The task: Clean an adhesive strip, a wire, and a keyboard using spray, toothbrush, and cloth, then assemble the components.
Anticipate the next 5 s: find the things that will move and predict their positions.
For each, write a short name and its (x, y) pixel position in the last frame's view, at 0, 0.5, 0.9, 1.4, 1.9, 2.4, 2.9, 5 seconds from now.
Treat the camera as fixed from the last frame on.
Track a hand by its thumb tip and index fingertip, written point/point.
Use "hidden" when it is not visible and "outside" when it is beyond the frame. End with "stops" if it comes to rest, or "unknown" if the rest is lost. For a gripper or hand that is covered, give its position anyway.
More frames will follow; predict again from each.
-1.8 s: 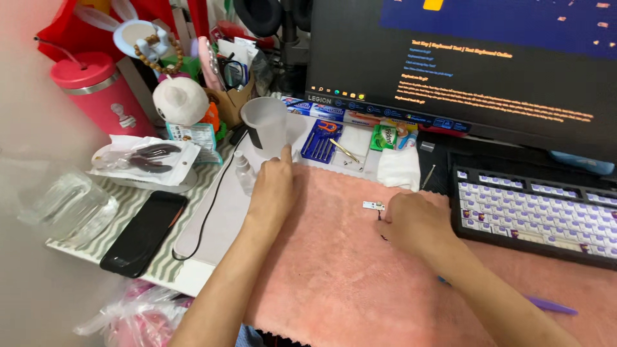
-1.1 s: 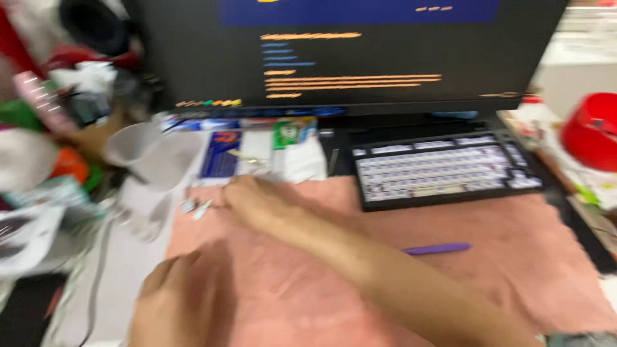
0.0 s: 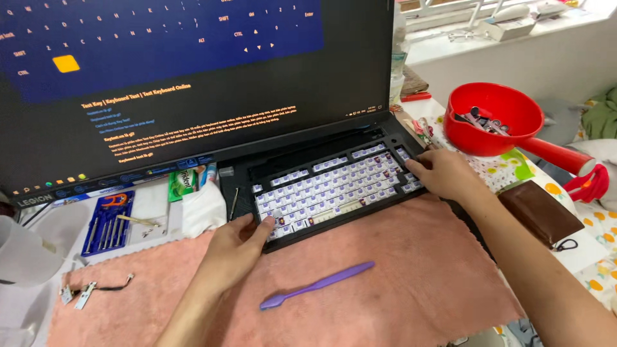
black keyboard case frame: (337, 190) (329, 175) (326, 169) (318, 175) (322, 167) (331, 161) (330, 174) (194, 257)
white keyboard plate with purple switches: (335, 191) (335, 191) (335, 191) (335, 191) (339, 199) (351, 206) (388, 286) (237, 297)
purple toothbrush: (318, 285) (318, 285) (318, 285) (318, 285) (318, 285) (318, 285) hidden (372, 225)
left hand: (272, 217)/(251, 217) (247, 192)/(259, 193) (239, 191)/(236, 189) (212, 213)/(238, 215) (225, 205)/(243, 209) (231, 193)/(240, 208) (247, 196)/(246, 217) outside/(111, 342)
right hand: (406, 162)/(413, 169) (399, 140)/(403, 153) (407, 115)/(414, 150) (369, 224)/(351, 155) (353, 229)/(305, 163) (362, 236)/(334, 197) outside/(335, 251) (377, 242)/(366, 231)

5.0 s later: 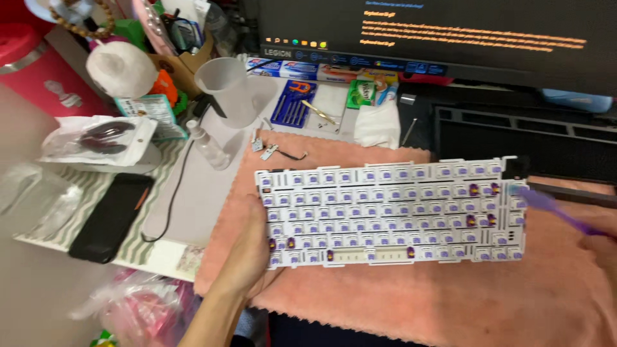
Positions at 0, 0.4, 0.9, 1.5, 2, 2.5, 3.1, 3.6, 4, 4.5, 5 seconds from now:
white keyboard plate with purple switches: (393, 214) (385, 221) (378, 218) (381, 219) (386, 222) (381, 218) (393, 240) (394, 252) (385, 252) stops
purple toothbrush: (571, 220) (341, 201) (386, 194) (397, 200) (323, 188) (337, 184) (322, 160) (344, 148) (352, 149) (349, 166) (353, 166)
left hand: (255, 196)/(308, 191) (255, 194)/(309, 192) (255, 196)/(305, 197) (260, 198)/(307, 203) (259, 200)/(307, 203) (256, 197)/(306, 200) (263, 197)/(311, 208) (279, 199)/(316, 212) (284, 202)/(309, 217) (287, 205)/(302, 214) (284, 204)/(301, 214)
right hand: (581, 239)/(569, 222) (351, 208)/(345, 201) (399, 197)/(394, 191) (408, 203)/(407, 197) (333, 192)/(328, 192) (343, 182)/(339, 181) (308, 182)/(325, 166) (337, 149)/(338, 154) (342, 152)/(352, 165) (336, 169)/(336, 176) (343, 171)/(339, 175)

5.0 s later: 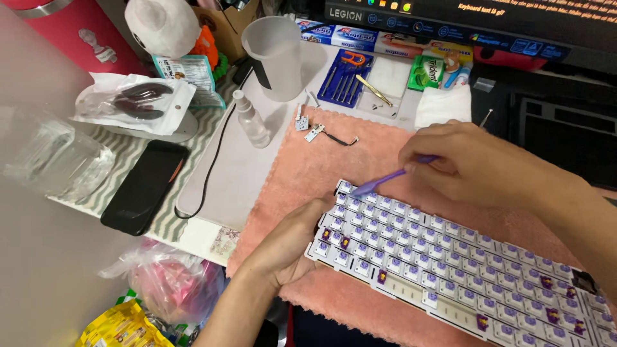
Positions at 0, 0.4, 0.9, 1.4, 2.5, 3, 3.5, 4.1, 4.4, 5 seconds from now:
white keyboard plate with purple switches: (455, 272) (457, 272) (456, 274) (460, 272) (461, 278) (466, 267) (443, 271) (426, 275) (443, 253) (463, 276)
purple toothbrush: (416, 163) (417, 151) (415, 152) (458, 153) (492, 185) (554, 211) outside outside outside outside
white cleaning cloth: (443, 106) (443, 106) (443, 106) (443, 106) (443, 106) (443, 106) (443, 106) (443, 106) (443, 106) (476, 105)
left hand: (334, 199)/(352, 212) (335, 206)/(345, 216) (336, 203)/(351, 215) (338, 204)/(366, 220) (344, 208)/(368, 220) (336, 205)/(358, 220) (324, 209)/(349, 229) (314, 220)/(318, 234) (330, 198)/(353, 217) (344, 206)/(372, 211)
right hand: (410, 170)/(402, 173) (408, 154)/(403, 158) (405, 156)/(402, 158) (442, 158)/(434, 164) (469, 189)/(453, 193) (509, 206)/(494, 193) outside outside/(609, 274) (569, 180)/(545, 167) (489, 110)/(479, 101)

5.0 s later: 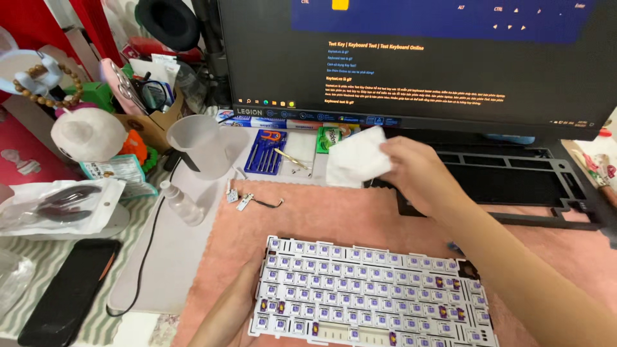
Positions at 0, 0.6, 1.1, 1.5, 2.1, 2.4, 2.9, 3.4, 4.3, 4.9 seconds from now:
white keyboard plate with purple switches: (371, 294) (378, 305) (375, 298) (374, 303) (373, 307) (369, 309) (363, 321) (374, 306) (354, 318) (371, 312)
white cleaning cloth: (357, 158) (281, 242) (276, 256) (294, 204) (333, 248) (383, 247) (373, 273) (440, 224) (393, 282) (349, 266)
left hand: (269, 255)/(295, 255) (266, 255)/(295, 256) (259, 259)/(283, 261) (261, 254)/(288, 257) (257, 259)/(291, 255) (253, 262)/(285, 262) (245, 277)/(277, 280) (303, 250)/(311, 229) (241, 277)/(272, 281) (253, 272)/(287, 276)
right hand: (367, 161)/(361, 155) (285, 244)/(266, 218) (301, 280)/(275, 262) (305, 197)/(318, 218) (356, 260)/(327, 233) (403, 254)/(368, 228) (406, 277)/(361, 261) (450, 271)/(412, 243) (396, 320)/(399, 295) (370, 264)/(352, 263)

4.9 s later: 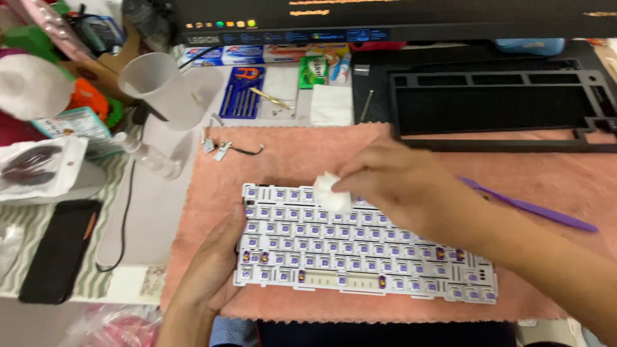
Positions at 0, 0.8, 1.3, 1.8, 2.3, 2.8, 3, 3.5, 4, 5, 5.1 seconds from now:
white keyboard plate with purple switches: (364, 241) (376, 237) (378, 236) (357, 240) (344, 248) (338, 251) (350, 247) (361, 245) (367, 237) (360, 242) (361, 241)
white cleaning cloth: (333, 194) (261, 200) (359, 203) (426, 216) (492, 232) (374, 210) (396, 183) (326, 177) (239, 221) (303, 221) (312, 223)
left hand: (241, 206)/(279, 209) (252, 200)/(281, 205) (256, 201)/(289, 201) (235, 202)/(272, 205) (253, 195)/(286, 202) (214, 211)/(252, 214) (223, 211)/(257, 208) (234, 209)/(272, 211) (250, 202)/(263, 207) (242, 199)/(273, 199) (243, 200)/(272, 201)
right hand: (358, 191)/(339, 191) (265, 192)/(282, 211) (379, 211)/(361, 211) (451, 222)/(415, 216) (490, 230)/(443, 224) (383, 207)/(393, 217) (407, 174)/(393, 190) (340, 197)/(329, 194) (260, 224)/(241, 229) (312, 224)/(349, 245) (323, 227)/(362, 247)

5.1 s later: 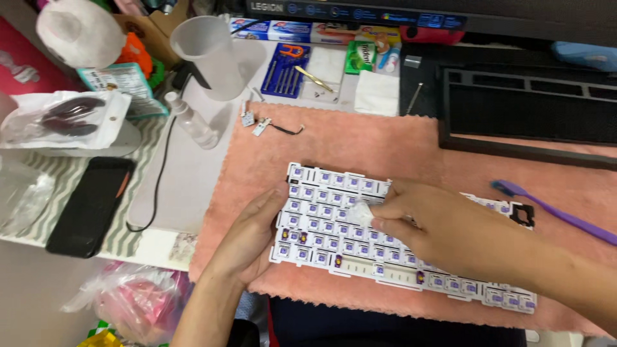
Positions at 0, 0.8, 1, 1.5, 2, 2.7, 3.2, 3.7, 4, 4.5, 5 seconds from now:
white keyboard plate with purple switches: (405, 236) (385, 240) (395, 239) (406, 240) (395, 240) (394, 242) (397, 243) (385, 243) (382, 242) (386, 242) (388, 244)
white cleaning cloth: (361, 214) (507, 234) (484, 196) (294, 197) (476, 218) (414, 211) (426, 215) (444, 211) (442, 218) (421, 210) (408, 208)
left hand: (287, 188)/(314, 192) (269, 198)/(297, 203) (276, 196)/(302, 197) (287, 201)/(305, 197) (274, 197)/(302, 203) (271, 196)/(301, 200) (275, 198)/(305, 203) (263, 199)/(293, 203) (263, 199)/(290, 200) (264, 197)/(293, 202) (270, 199)/(300, 201)
right hand: (371, 219)/(413, 240) (522, 241)/(531, 272) (503, 208)/(494, 224) (316, 203)/(312, 215) (493, 224)/(485, 240) (455, 207)/(446, 222) (476, 199)/(425, 239) (472, 230)/(464, 236) (447, 226)/(445, 226) (463, 225)/(426, 221) (428, 204)/(430, 224)

